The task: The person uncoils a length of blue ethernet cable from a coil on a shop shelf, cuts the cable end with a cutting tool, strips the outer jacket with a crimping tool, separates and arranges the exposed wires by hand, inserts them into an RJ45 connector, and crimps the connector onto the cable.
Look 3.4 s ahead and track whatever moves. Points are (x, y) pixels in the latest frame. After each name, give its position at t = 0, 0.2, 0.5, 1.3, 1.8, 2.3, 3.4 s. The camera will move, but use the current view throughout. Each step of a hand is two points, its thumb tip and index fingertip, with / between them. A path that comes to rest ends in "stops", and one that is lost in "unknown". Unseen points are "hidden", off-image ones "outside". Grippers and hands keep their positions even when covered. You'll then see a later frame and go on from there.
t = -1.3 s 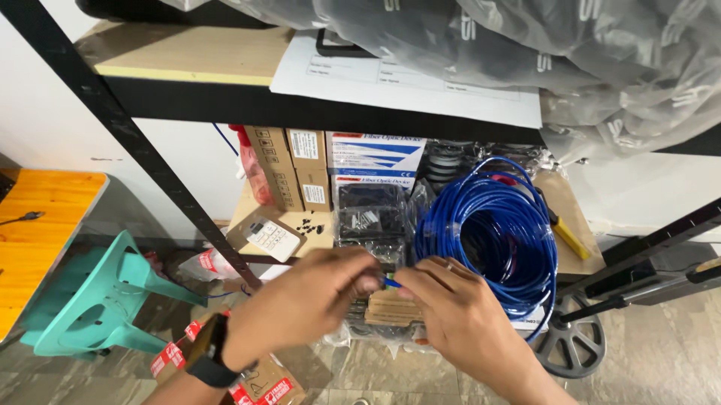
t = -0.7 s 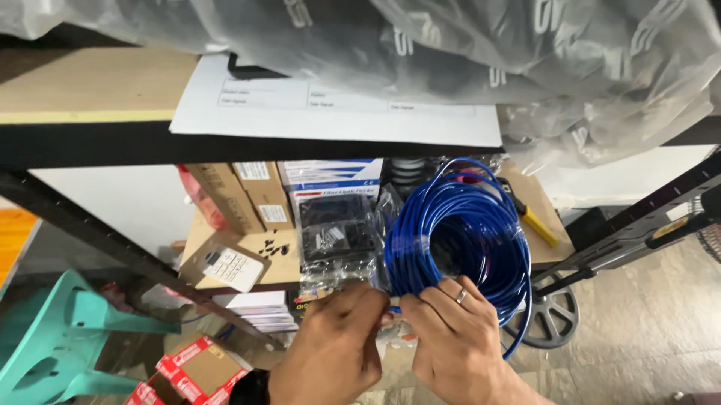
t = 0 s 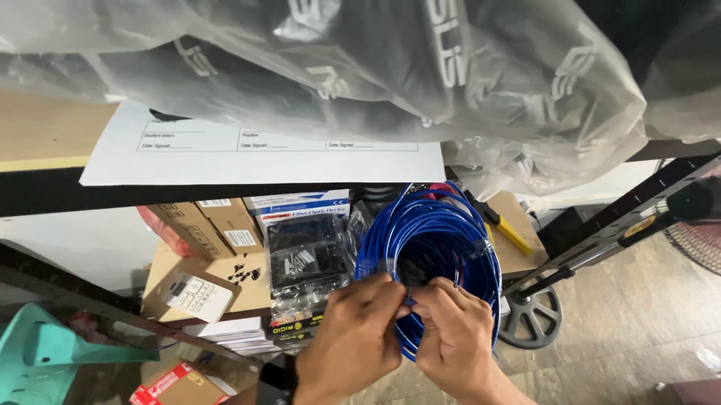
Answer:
coiled blue ethernet cable: (428, 261) (431, 261) (430, 264) (430, 273) (430, 268) (433, 264) (438, 272)
yellow-handled cutting tool: (500, 224) (500, 224) (500, 224) (500, 224) (500, 224) (500, 224) (482, 218)
left hand: (386, 318)/(393, 310) (393, 305)/(395, 303) (380, 313)/(382, 299) (366, 340)/(379, 324) (374, 347)/(388, 326) (394, 332)/(401, 314) (502, 330)/(515, 307)
right hand: (423, 305)/(417, 301) (423, 296)/(419, 293) (416, 313)/(404, 302) (414, 309)/(410, 309) (416, 322)/(410, 322) (422, 306)/(423, 315) (475, 250)/(495, 215)

